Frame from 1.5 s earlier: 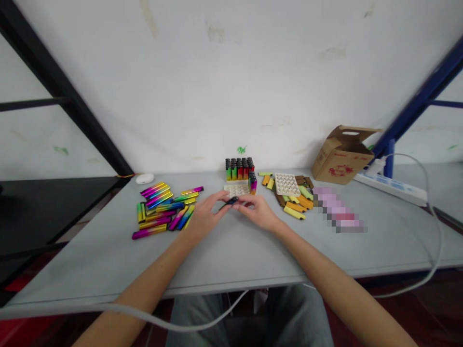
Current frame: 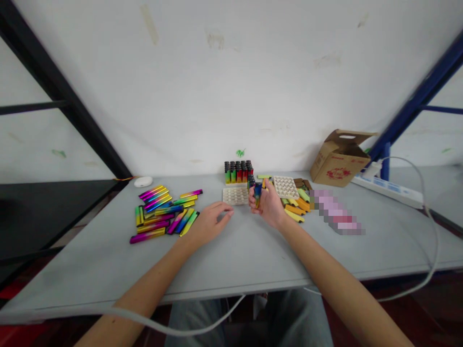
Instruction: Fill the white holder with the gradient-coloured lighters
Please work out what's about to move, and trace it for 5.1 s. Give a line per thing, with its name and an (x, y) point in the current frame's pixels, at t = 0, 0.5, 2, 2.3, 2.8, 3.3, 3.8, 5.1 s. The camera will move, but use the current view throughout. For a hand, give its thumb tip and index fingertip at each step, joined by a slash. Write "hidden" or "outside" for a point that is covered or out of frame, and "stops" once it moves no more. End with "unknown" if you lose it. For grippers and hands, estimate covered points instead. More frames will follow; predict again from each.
right hand: (263, 178)/(252, 192) (248, 188)/(248, 189) (256, 185)/(256, 201) (256, 184)/(256, 201) (257, 186)/(257, 202) (254, 188)/(256, 203) (254, 188)/(255, 203) (255, 187)/(249, 197)

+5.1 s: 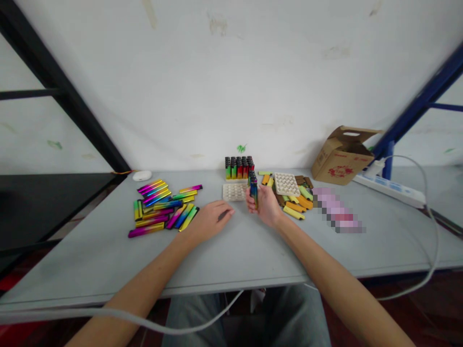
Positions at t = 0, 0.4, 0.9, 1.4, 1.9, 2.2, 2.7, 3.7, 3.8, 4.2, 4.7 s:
blue-to-gold gradient lighter: (254, 195) (255, 185) stops
magenta-to-gold gradient lighter: (191, 189) (191, 189) (191, 189) (191, 189) (191, 189) (191, 189) (197, 188) (205, 187) (211, 188) (233, 202) (251, 196)
left hand: (233, 212)/(234, 215) (233, 212)/(234, 214) (230, 210)/(231, 211) (230, 210)/(232, 212) (231, 211)/(232, 212) (230, 211)/(232, 212) (209, 196)/(209, 190) (205, 191)/(208, 188) (214, 193)/(215, 189) (234, 209)/(229, 198) (225, 202)/(224, 198)
right hand: (256, 183)/(250, 194) (255, 185)/(253, 180) (256, 189)/(254, 185) (256, 190)/(254, 185) (258, 190)/(259, 172) (258, 191)/(252, 180) (240, 208)/(233, 198) (231, 219)/(226, 204) (231, 214)/(228, 197) (232, 204)/(229, 211) (242, 192)/(245, 193)

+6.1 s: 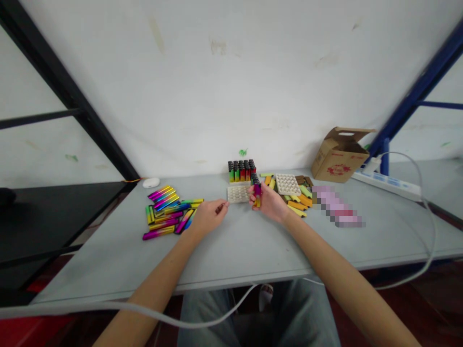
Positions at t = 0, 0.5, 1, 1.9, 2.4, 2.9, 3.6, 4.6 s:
magenta-to-gold gradient lighter: (258, 196) (269, 190) (261, 197) (263, 194) (263, 194) (262, 195) (257, 195) (238, 180)
left hand: (228, 205)/(227, 209) (228, 205)/(228, 210) (228, 205)/(227, 210) (227, 206)/(227, 211) (227, 206)/(227, 211) (227, 206)/(227, 211) (228, 205)/(228, 210) (238, 185)/(237, 183)
right hand: (260, 180)/(252, 192) (270, 177)/(273, 196) (262, 182)/(260, 200) (261, 183)/(263, 196) (261, 185)/(263, 197) (260, 186)/(261, 198) (255, 188)/(249, 194) (239, 215)/(238, 215)

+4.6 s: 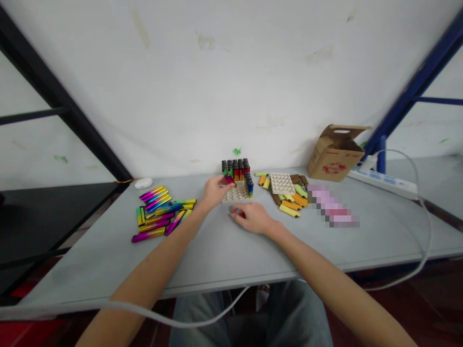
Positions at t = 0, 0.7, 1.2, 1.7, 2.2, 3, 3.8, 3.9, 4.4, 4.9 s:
magenta-to-gold gradient lighter: (231, 180) (240, 181) stops
blue-to-gold gradient lighter: (179, 224) (179, 224) (179, 224) (179, 224) (200, 223) (226, 208) (243, 199) stops
left hand: (233, 185)/(231, 183) (240, 184)/(239, 184) (238, 186)/(236, 180) (200, 208)/(195, 209) (209, 220)/(206, 219) (233, 205)/(229, 205) (221, 198)/(223, 204) stops
right hand: (233, 216)/(232, 215) (233, 216)/(232, 215) (234, 217)/(232, 215) (235, 216)/(234, 215) (236, 216)/(234, 215) (229, 214)/(232, 212) (255, 183)/(237, 191) (255, 183)/(237, 191) (251, 189)/(235, 192) (254, 182)/(253, 204)

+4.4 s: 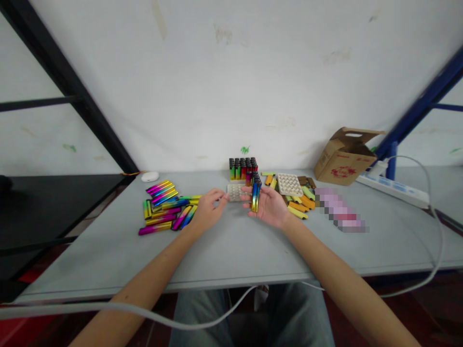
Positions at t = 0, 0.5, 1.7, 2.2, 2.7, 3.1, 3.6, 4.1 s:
blue-to-gold gradient lighter: (255, 198) (260, 197) (259, 196) (259, 196) (260, 197) (256, 198) (241, 201) (239, 199)
left hand: (227, 195)/(229, 202) (228, 196)/(230, 201) (228, 197)/(230, 203) (228, 197)/(230, 203) (229, 197)/(230, 203) (229, 198)/(230, 204) (237, 204)/(237, 202) (236, 200)/(236, 200)
right hand: (259, 188)/(243, 190) (263, 181)/(260, 203) (256, 189)/(259, 201) (256, 188)/(258, 202) (257, 186)/(259, 200) (258, 186)/(255, 199) (240, 206)/(241, 190) (239, 202)/(241, 195)

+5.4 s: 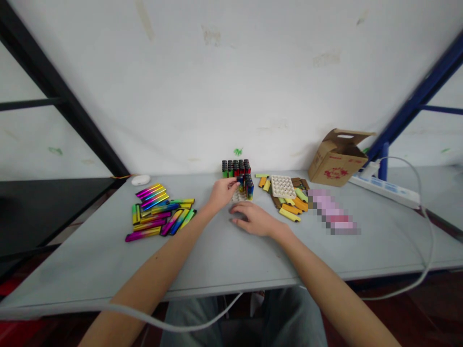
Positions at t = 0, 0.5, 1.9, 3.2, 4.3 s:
green-to-gold gradient lighter: (183, 201) (183, 201) (192, 201) (245, 199) (244, 198)
left hand: (239, 183)/(241, 182) (240, 184)/(241, 184) (200, 202)/(201, 201) (222, 205)/(226, 205) (221, 205)/(225, 206)
right hand: (233, 221)/(230, 216) (233, 221)/(230, 217) (235, 221)/(231, 215) (244, 190)/(239, 195) (237, 200)/(241, 199)

